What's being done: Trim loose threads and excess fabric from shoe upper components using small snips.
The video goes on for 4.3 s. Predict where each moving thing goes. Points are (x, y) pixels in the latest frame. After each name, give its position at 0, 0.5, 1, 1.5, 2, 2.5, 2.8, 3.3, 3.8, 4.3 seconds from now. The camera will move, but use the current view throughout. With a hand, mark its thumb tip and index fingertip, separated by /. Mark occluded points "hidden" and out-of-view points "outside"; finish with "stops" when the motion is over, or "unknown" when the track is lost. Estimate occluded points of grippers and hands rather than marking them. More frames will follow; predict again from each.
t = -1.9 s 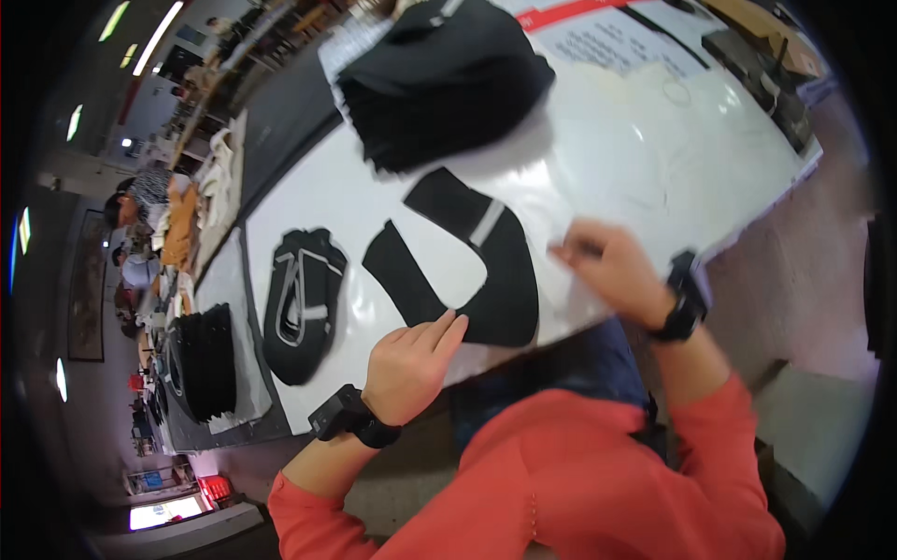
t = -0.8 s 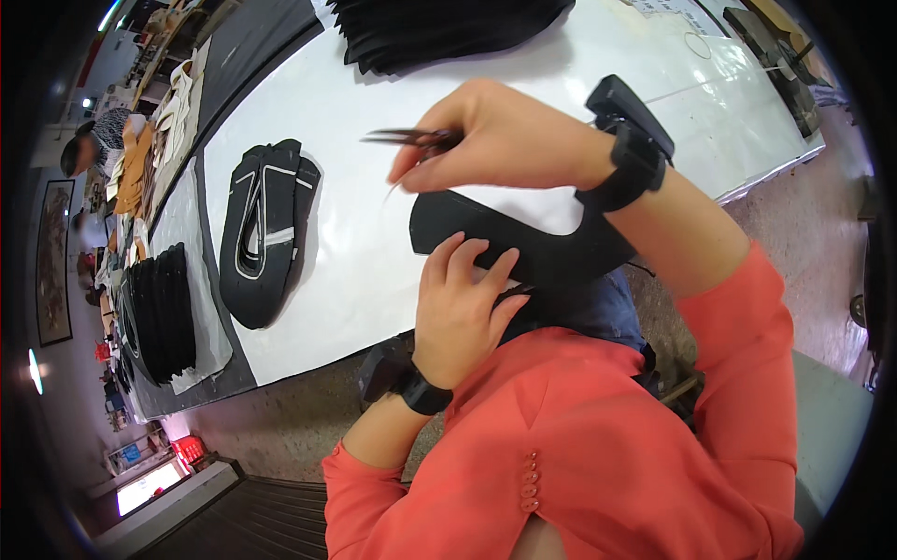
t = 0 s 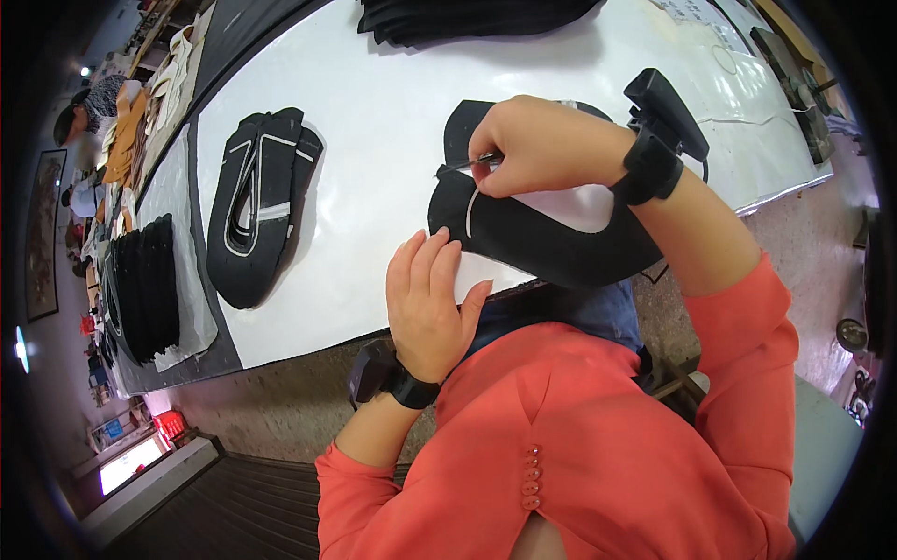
small metal thread snips: (476, 161) (473, 180) (454, 153) (461, 167) (562, 195) (549, 248) (540, 259) (562, 247) (564, 212) (573, 204)
black U-shaped shoe upper: (614, 249) (612, 250) (606, 251) (603, 257) (609, 257) (643, 200) (640, 192) (622, 163) (602, 153) (602, 152)
thin white tape strip: (469, 210) (470, 224) (466, 208) (465, 198) (503, 182) (500, 199) (504, 204) (499, 211) (531, 226) (541, 225)
left hand: (479, 280)/(455, 243) (480, 280)/(456, 241) (475, 280)/(470, 242) (462, 234)/(467, 219) (459, 235)/(468, 216) (456, 237)/(467, 213) (456, 231)/(470, 198) (469, 266)/(467, 217) (522, 276)/(527, 240) (523, 272)/(530, 239)
right hand: (493, 183)/(495, 176) (493, 195)/(490, 189) (472, 169)/(473, 163) (473, 181)/(475, 163) (576, 189)/(543, 167) (565, 242)/(542, 218) (550, 269)/(539, 221) (574, 264)/(553, 209) (560, 225)/(574, 223) (572, 221)/(583, 217)

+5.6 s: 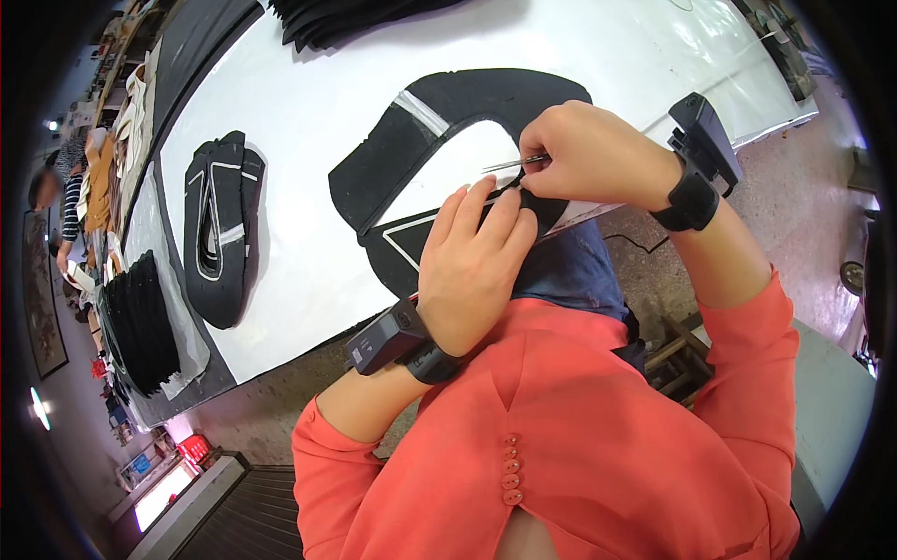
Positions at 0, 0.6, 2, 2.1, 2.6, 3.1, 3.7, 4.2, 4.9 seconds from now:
small metal thread snips: (524, 161) (524, 138) (523, 164) (534, 164) (524, 148) (531, 138) (524, 123) (528, 128) (510, 177)
black U-shaped shoe upper: (530, 109) (508, 104) (543, 222) (547, 219) (548, 210) (554, 206) (558, 198) (535, 211) (476, 232)
thin white tape strip: (513, 189) (525, 177) (517, 198) (524, 195) (519, 190) (527, 179) (529, 161) (515, 182) (498, 201)
left hand: (504, 236)/(521, 213) (511, 230)/(530, 206) (489, 252)/(507, 231) (485, 253)/(505, 233) (503, 245)/(521, 223) (504, 235)/(522, 216) (509, 221)/(526, 206) (496, 284)/(507, 248) (484, 249)/(498, 229)
right hand: (537, 176)/(546, 164) (544, 158)/(546, 147) (536, 184)/(547, 174) (544, 180)/(553, 170) (535, 168)/(546, 156) (541, 164)/(550, 153) (540, 148)/(545, 137) (534, 158)/(540, 146) (520, 193)/(528, 187)

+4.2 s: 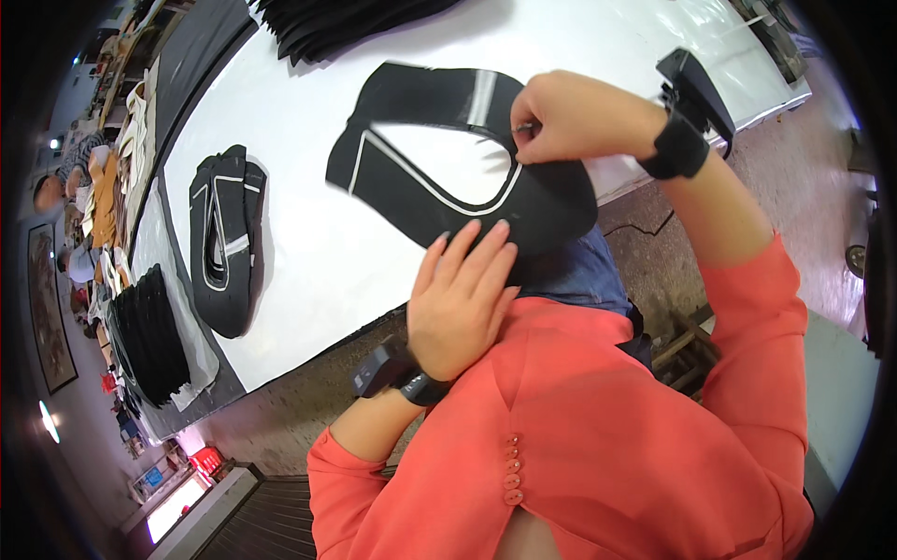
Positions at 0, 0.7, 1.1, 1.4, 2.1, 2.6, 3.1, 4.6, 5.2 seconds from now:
small metal thread snips: (521, 129) (506, 178) (511, 159) (510, 156) (505, 145) (516, 164) (509, 152) (522, 115) (514, 164)
black U-shaped shoe upper: (533, 210) (475, 233) (478, 231) (475, 230) (472, 234) (450, 237) (438, 237) (417, 239) (403, 264)
thin white tape strip: (512, 182) (495, 202) (506, 194) (509, 189) (511, 184) (511, 194) (511, 184) (518, 163) (509, 195)
left hand: (498, 283)/(506, 247) (483, 249)/(497, 229) (482, 248)/(502, 227) (484, 243)/(505, 221) (494, 240)/(516, 214) (476, 253)/(504, 225) (490, 241)/(517, 213) (500, 236)/(519, 211) (496, 249)/(510, 227)
right hand: (529, 157)/(535, 145) (516, 192)/(524, 187) (525, 179)/(532, 168) (529, 175)/(537, 165) (518, 163)/(526, 147) (528, 179)/(536, 168) (525, 166)/(535, 151) (531, 142)/(544, 127) (523, 185)/(534, 174)

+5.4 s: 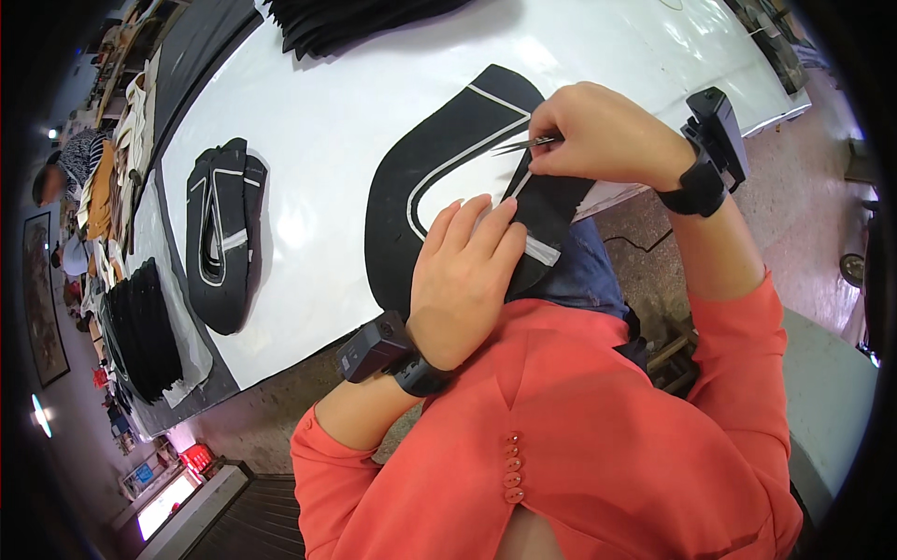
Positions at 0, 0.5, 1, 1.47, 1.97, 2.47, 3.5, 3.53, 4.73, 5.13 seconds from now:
small metal thread snips: (533, 143) (530, 136) (543, 124) (543, 122) (562, 99) (565, 112) (602, 171) (602, 171) (515, 221) (474, 209)
black U-shaped shoe upper: (402, 263) (403, 262) (400, 259) (402, 257) (398, 248) (407, 244) (402, 229) (402, 229) (416, 268) (321, 202)
thin white tape strip: (521, 185) (519, 182) (529, 163) (529, 161) (539, 140) (543, 127) (575, 153) (576, 153) (664, 69) (664, 69)
left hand: (500, 249)/(514, 228) (504, 243)/(517, 224) (498, 232)/(519, 215) (507, 217)/(532, 192) (507, 199)/(532, 182) (521, 173)/(540, 158) (512, 171)/(551, 141) (512, 171)/(551, 141) (329, 250)/(328, 225) (284, 246)/(288, 235)
right hand: (538, 166)/(544, 151) (532, 157)/(543, 144) (548, 145)/(555, 133) (543, 141)/(550, 130) (559, 120)/(562, 109) (563, 122)/(562, 109) (595, 173)/(627, 173) (594, 170)/(626, 171) (516, 238)/(518, 216) (470, 222)/(476, 205)

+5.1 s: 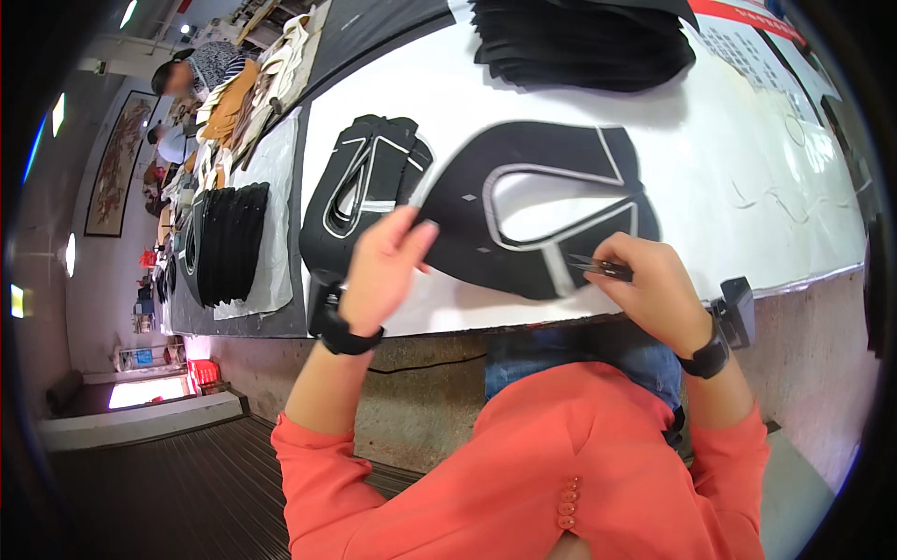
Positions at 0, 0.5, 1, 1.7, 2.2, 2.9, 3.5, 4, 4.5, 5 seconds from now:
small metal thread snips: (603, 267) (681, 230) (706, 230) (687, 235) (691, 230) (770, 203) (684, 212) (622, 278) (615, 283) (603, 325)
black U-shaped shoe upper: (469, 207) (335, 237) stops
black U-shaped shoe upper: hidden hidden outside outside outside (621, 279) (628, 295) stops
thin white tape strip: (778, 207) (778, 207) (778, 207) (778, 207) (778, 207) (739, 194) (678, 208) (601, 274) (593, 279) (478, 294)
left hand: (430, 230)/(434, 222) (277, 245)/(264, 231) (325, 103)/(319, 79) outside outside (566, 316)/(578, 295) (567, 292)/(577, 274) (578, 289)/(591, 267) (573, 290)/(577, 281) (369, 272)/(368, 272)
right hand: (596, 277)/(606, 265) (662, 232)/(669, 229) (691, 225)/(696, 222) (682, 245)/(683, 229) (685, 240)/(687, 226) (742, 188)/(752, 209) (695, 220)/(694, 214) (607, 294)/(605, 285) (601, 299)/(600, 288) (622, 330)/(602, 314)

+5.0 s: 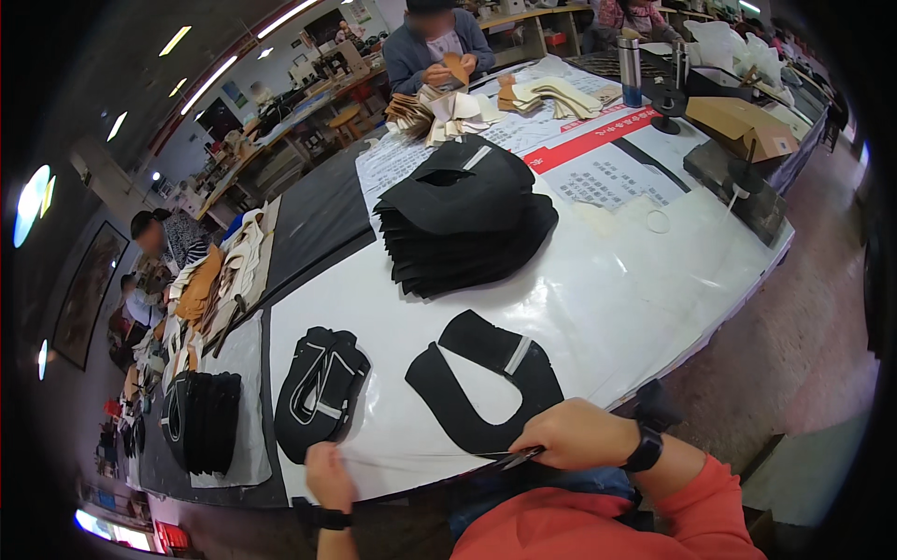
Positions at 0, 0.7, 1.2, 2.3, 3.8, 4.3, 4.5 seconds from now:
small metal thread snips: (519, 458) (704, 204) (502, 392) (489, 393) (453, 374) (448, 387) (447, 386)
thin white tape strip: (421, 459) (520, 347) (479, 419) (464, 416) (456, 408) (454, 419) (455, 415)
left hand: (336, 454)/(335, 454) (370, 439)/(366, 437) (471, 432)/(468, 429) (452, 427)/(448, 424) (456, 457)/(445, 427) (455, 456)/(440, 431) (460, 458)/(451, 429)
right hand: (534, 456)/(516, 451) (685, 210)/(682, 209) (482, 415)/(476, 394) (481, 407)/(482, 399) (465, 387)/(473, 380) (461, 398)/(468, 392) (461, 395)/(467, 389)

